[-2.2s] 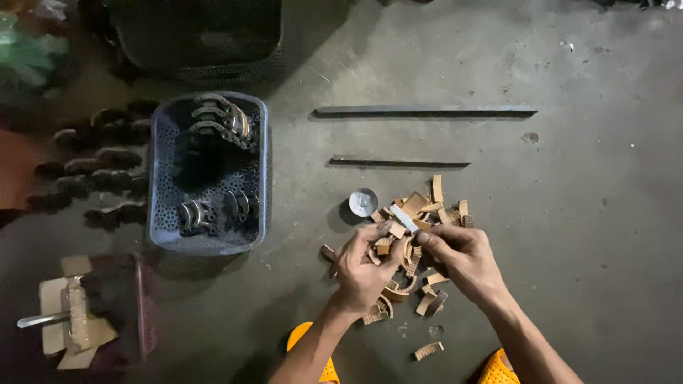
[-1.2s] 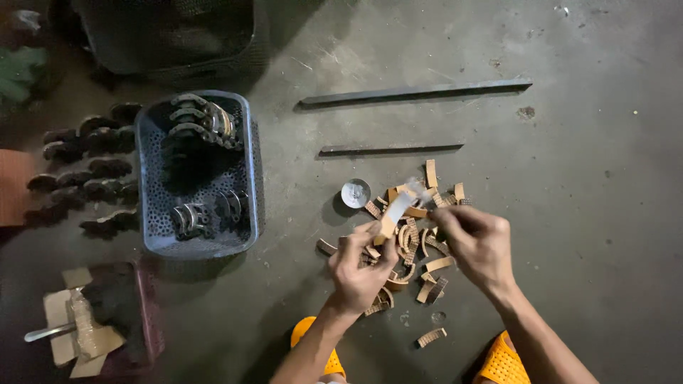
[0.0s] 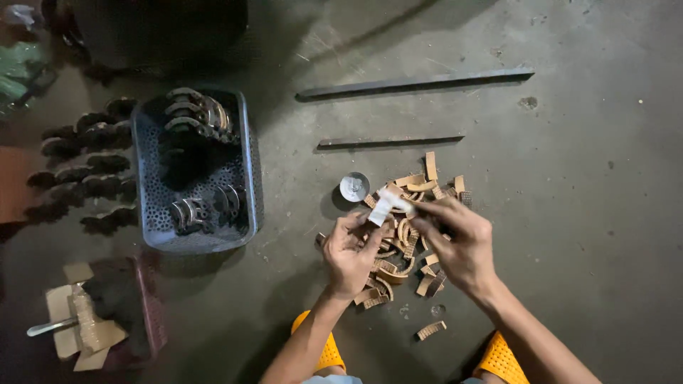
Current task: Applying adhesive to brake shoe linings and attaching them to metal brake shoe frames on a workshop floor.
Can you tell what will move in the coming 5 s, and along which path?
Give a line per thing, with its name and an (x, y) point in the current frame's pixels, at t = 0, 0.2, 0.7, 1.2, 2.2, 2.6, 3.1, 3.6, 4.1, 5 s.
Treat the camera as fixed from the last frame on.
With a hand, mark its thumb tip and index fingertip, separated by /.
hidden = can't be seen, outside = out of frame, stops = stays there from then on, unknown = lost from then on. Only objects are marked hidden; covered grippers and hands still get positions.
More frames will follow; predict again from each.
flat metal adhesive spreader blade: (403, 205) (393, 215) (411, 214) (398, 229) (427, 202) (441, 208) (401, 222) (364, 235) (378, 225) (358, 217)
curved tan brake lining: (385, 205) (387, 206) (384, 206) (387, 212) (384, 19) (436, 66) stops
curved metal brake shoe frame: (190, 212) (190, 212) (190, 212) (190, 212) (190, 212) (190, 212) (190, 212) (190, 212) (190, 212) (170, 254)
left hand: (382, 230)/(370, 218) (382, 231)/(371, 220) (381, 231)/(371, 220) (382, 234)/(370, 229) (373, 38)/(365, 32) (390, 9)/(372, 0) (336, 238)/(311, 199) (362, 243)/(325, 216) (302, 264)/(275, 250) (207, 269)/(208, 260)
right hand: (418, 216)/(417, 198) (407, 231)/(407, 211) (428, 233)/(423, 216) (425, 238)/(422, 232) (444, 214)/(442, 228) (457, 223)/(452, 230) (422, 224)/(415, 210) (377, 233)/(387, 237) (385, 232)/(390, 227) (378, 226)/(376, 208)

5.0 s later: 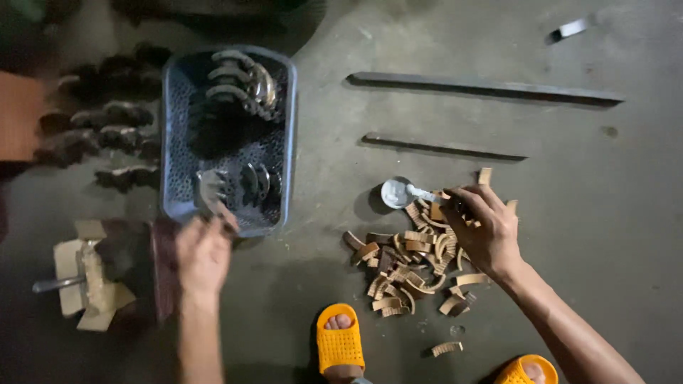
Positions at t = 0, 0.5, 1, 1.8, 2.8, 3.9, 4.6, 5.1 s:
flat metal adhesive spreader blade: (426, 195) (473, 256) (480, 261) (473, 259) (576, 207) (541, 186) (459, 216) (490, 266)
curved metal brake shoe frame: (212, 192) (445, 235) (469, 244) (484, 270) (545, 124) (602, 134) stops
curved metal brake shoe frame: (195, 208) (195, 208) (195, 208) (195, 208) (195, 208) (195, 208) (195, 208) (422, 285)
left hand: (230, 217)/(232, 208) (433, 267)/(431, 251) (452, 281)/(439, 263) (440, 296)/(439, 278) (503, 151)/(502, 135) (388, 253)/(378, 245) (193, 225)/(193, 223) (390, 294)/(395, 287)
right hand: (448, 211)/(453, 190) (503, 261)/(492, 255) (510, 279)/(502, 266) (507, 273)/(499, 259) (573, 228)/(557, 223) (543, 209)/(535, 206) (479, 235)/(480, 221) (514, 287)/(512, 271)

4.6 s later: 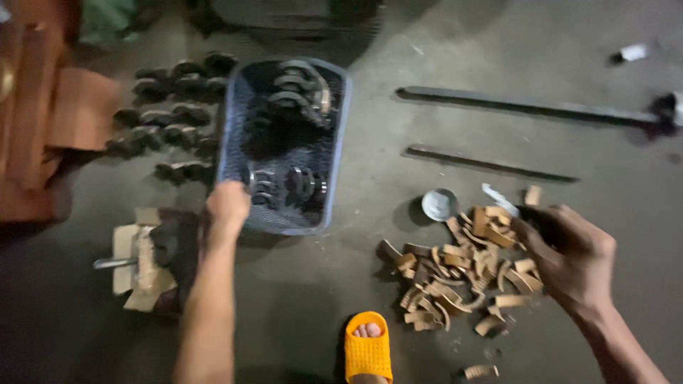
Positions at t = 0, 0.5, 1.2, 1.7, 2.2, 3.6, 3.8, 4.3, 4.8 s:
flat metal adhesive spreader blade: (504, 203) (533, 249) (522, 284) (526, 291) (541, 289) (609, 232) (597, 237) (507, 239) (438, 240)
curved metal brake shoe frame: (252, 185) (434, 233) (510, 265) (534, 283) (542, 311) (632, 103) (654, 134) stops
left hand: (242, 193)/(242, 191) (423, 266)/(429, 260) (495, 306)/(495, 286) (501, 315)/(502, 298) (486, 327)/(497, 311) (575, 129)/(564, 110) (541, 139)/(536, 118) (415, 246)/(401, 195) (427, 244)/(410, 200)
right hand: (523, 223)/(526, 210) (557, 273)/(557, 257) (549, 311)/(539, 299) (559, 314)/(554, 300) (566, 303)/(555, 305) (608, 255)/(602, 246) (600, 256)/(598, 246) (490, 241)/(492, 239) (448, 242)/(456, 245)

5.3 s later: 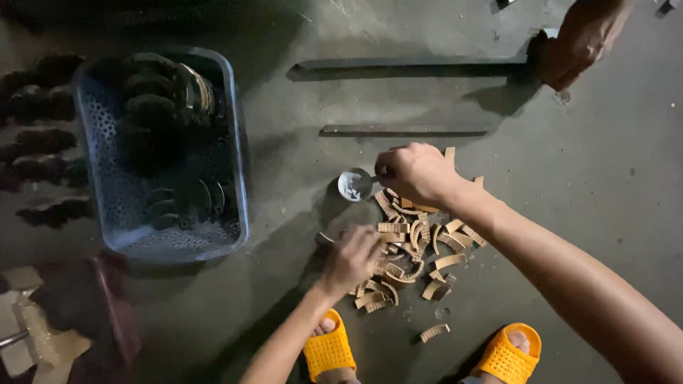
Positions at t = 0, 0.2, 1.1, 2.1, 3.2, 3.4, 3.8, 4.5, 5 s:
flat metal adhesive spreader blade: (370, 180) (366, 178) (361, 177) (350, 176) (350, 203) (360, 188) (358, 188) (336, 184) (371, 163)
curved tan brake lining: hidden hidden hidden hidden (339, 190) (330, 189) (343, 196) (349, 228) (350, 191)
left hand: (381, 242)/(375, 228) (420, 251)/(414, 231) (401, 235)/(405, 226) (402, 252)/(402, 247) (336, 214)/(321, 206) (336, 215)/(321, 211) (345, 220)/(327, 220) (340, 213)/(349, 191) (345, 218)/(333, 202)
right hand: (382, 179)/(382, 173) (377, 172)/(382, 170) (368, 177)/(369, 169) (364, 178)/(357, 161) (372, 213)/(367, 214) (379, 208)/(375, 208) (380, 201)/(377, 199) (365, 202)/(357, 187) (388, 188)/(381, 186)

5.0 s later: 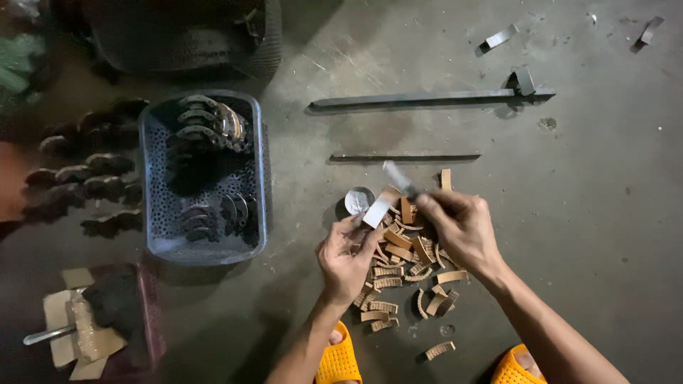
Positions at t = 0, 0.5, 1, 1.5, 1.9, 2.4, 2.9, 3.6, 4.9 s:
flat metal adhesive spreader blade: (400, 180) (414, 176) (427, 172) (439, 161) (443, 160) (423, 189) (382, 200) (370, 201) (369, 196)
curved tan brake lining: (381, 207) (371, 200) (376, 201) outside outside (497, 36) stops
left hand: (376, 232)/(365, 217) (370, 226)/(358, 222) (371, 225)/(356, 218) outside (416, 11)/outside (341, 191)/(323, 182) (372, 220)/(346, 180) (370, 214)/(333, 180) (361, 238)/(359, 229)
right hand: (416, 204)/(411, 202) (419, 221)/(413, 217) (439, 191)/(437, 189) (455, 178)/(454, 175) (457, 179)/(457, 175) (438, 202)/(443, 193) (403, 205)/(402, 196) (391, 210)/(388, 212) (389, 202)/(386, 190)

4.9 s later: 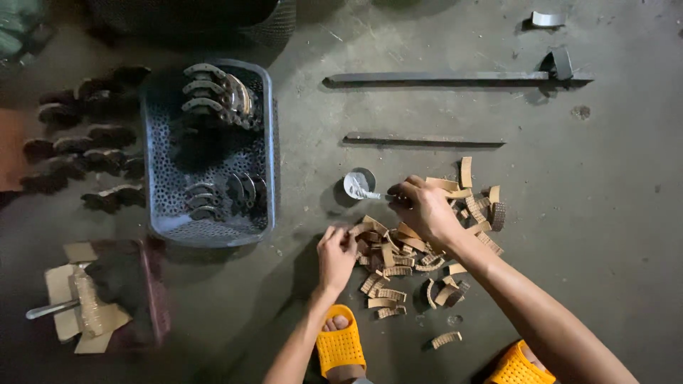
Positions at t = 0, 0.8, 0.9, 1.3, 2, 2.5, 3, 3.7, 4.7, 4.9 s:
flat metal adhesive spreader blade: (372, 195) (384, 189) (384, 191) (389, 191) (394, 170) (423, 153) (411, 184) (451, 162) (477, 160) (498, 156)
textured tan brake lining: (361, 228) (366, 179) (373, 179) (375, 180) (388, 227) (401, 200) (385, 183) (385, 185) outside outside
left hand: (358, 237)/(356, 227) (364, 205)/(349, 193) (372, 208)/(358, 196) (373, 205)/(358, 196) (374, 202)/(385, 186) (390, 221)/(383, 203) (381, 211)/(370, 197) (376, 208)/(362, 196) (398, 12)/outside (416, 134)/(414, 136)
right hand: (394, 204)/(392, 190) (407, 205)/(400, 203) (408, 204)/(401, 205) (417, 200)/(413, 196) (423, 194)/(418, 180) (435, 187)/(430, 176) (433, 210)/(424, 203) (458, 188)/(452, 186) (485, 187)/(477, 185) (507, 182)/(500, 177)

